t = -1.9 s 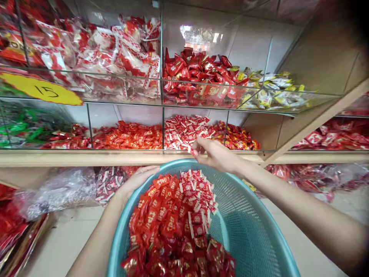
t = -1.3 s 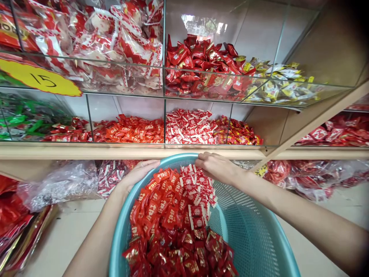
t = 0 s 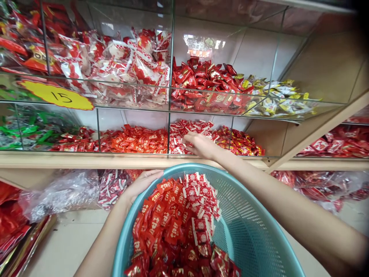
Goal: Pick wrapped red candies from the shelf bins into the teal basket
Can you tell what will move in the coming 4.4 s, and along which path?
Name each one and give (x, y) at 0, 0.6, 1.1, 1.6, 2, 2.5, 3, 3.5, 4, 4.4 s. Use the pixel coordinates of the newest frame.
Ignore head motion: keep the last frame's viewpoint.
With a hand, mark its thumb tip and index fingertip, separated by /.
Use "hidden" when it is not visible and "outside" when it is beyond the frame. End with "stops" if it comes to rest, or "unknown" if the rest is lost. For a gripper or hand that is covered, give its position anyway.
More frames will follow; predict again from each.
teal plastic basket: (208, 230) (207, 234) (207, 237) (207, 240) (207, 237) (207, 232) (206, 237) (207, 238) (208, 240) (208, 237)
red and white wrapped candy: (186, 142) (182, 141) (197, 179) (192, 181) (189, 181) hidden hidden hidden hidden hidden
red and white wrapped candy: hidden hidden hidden hidden hidden hidden (182, 147) (198, 145) (211, 185) (205, 184)
right hand: (188, 147)/(184, 146) (185, 145)/(184, 140) (201, 185)/(195, 180) (196, 189)/(196, 187) (192, 189)/(191, 187) (183, 142)/(188, 146) (180, 146)/(187, 147) (198, 147)/(200, 149) (213, 192)/(214, 190) (207, 190)/(209, 187)

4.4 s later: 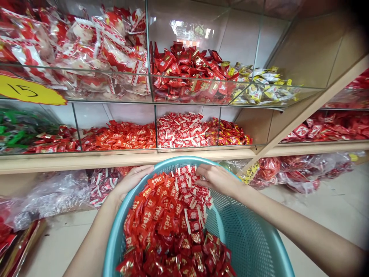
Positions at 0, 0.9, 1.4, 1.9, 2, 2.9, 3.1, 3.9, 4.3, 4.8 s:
red and white wrapped candy: hidden hidden (171, 136) (193, 163) (192, 168) (206, 206) (206, 206) (199, 204) (197, 202) hidden
right hand: (197, 182)/(199, 179) (172, 142)/(170, 142) (174, 145)/(172, 141) (198, 166)/(195, 162) (198, 172)/(195, 166) (210, 213)/(214, 210) (207, 212)/(213, 210) (203, 209)/(204, 206) (204, 208)/(203, 206) (180, 144)/(181, 147)

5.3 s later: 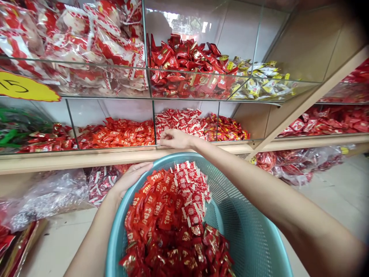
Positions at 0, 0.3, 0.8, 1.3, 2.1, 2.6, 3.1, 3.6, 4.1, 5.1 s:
red and white wrapped candy: hidden (167, 137) (209, 190) (205, 194) (196, 194) (194, 191) hidden hidden hidden hidden
red and white wrapped candy: hidden hidden hidden hidden hidden hidden hidden hidden (173, 133) (195, 189)
right hand: (158, 143)/(161, 144) (166, 140)/(164, 138) (208, 182)/(205, 191) (207, 199)/(204, 196) (201, 201)/(199, 201) (198, 199)/(197, 197) (179, 138)/(180, 139) (163, 141)/(172, 133) (168, 134)/(177, 133) (199, 192)/(201, 193)

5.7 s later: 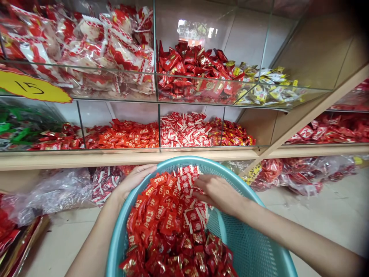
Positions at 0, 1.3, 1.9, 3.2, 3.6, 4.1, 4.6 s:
red and white wrapped candy: hidden (185, 134) (201, 212) hidden hidden hidden hidden
red and white wrapped candy: hidden hidden hidden hidden hidden (174, 135) (198, 193)
right hand: (197, 188)/(199, 189) (182, 139)/(185, 138) (201, 218)/(201, 215) (184, 142)/(184, 143) (172, 148)/(175, 144) (173, 138)/(176, 136) (202, 197)/(197, 193)

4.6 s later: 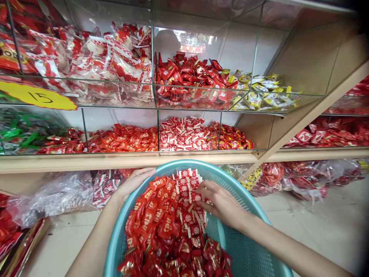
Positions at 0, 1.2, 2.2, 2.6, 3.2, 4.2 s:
red and white wrapped candy: hidden (189, 135) (193, 203) (188, 208) hidden hidden
right hand: (200, 201)/(196, 196) (188, 139)/(190, 138) (196, 206)/(195, 202) (193, 213)/(191, 209) (193, 140)/(195, 139) (192, 158)/(191, 155)

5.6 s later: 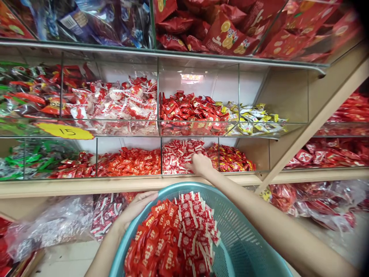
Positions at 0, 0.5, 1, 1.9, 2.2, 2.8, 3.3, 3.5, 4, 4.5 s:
teal plastic basket: (201, 245) (201, 253) (201, 253) (200, 254) (200, 253) (200, 254) (200, 258) (201, 259) (201, 263) (200, 264)
red and white wrapped candy: hidden hidden (189, 162) (199, 204) hidden hidden hidden hidden hidden hidden
red and white wrapped candy: hidden hidden hidden hidden hidden (197, 162) (200, 159) (193, 183) (196, 243) (189, 238)
right hand: (186, 163)/(193, 163) (189, 166)/(192, 162) (188, 165)/(192, 162) (201, 211)/(201, 206) (191, 196)/(197, 190) (196, 164)/(201, 162) (200, 161)/(204, 161) (196, 187)/(197, 186) (203, 250)/(203, 250) (199, 242)/(196, 246)

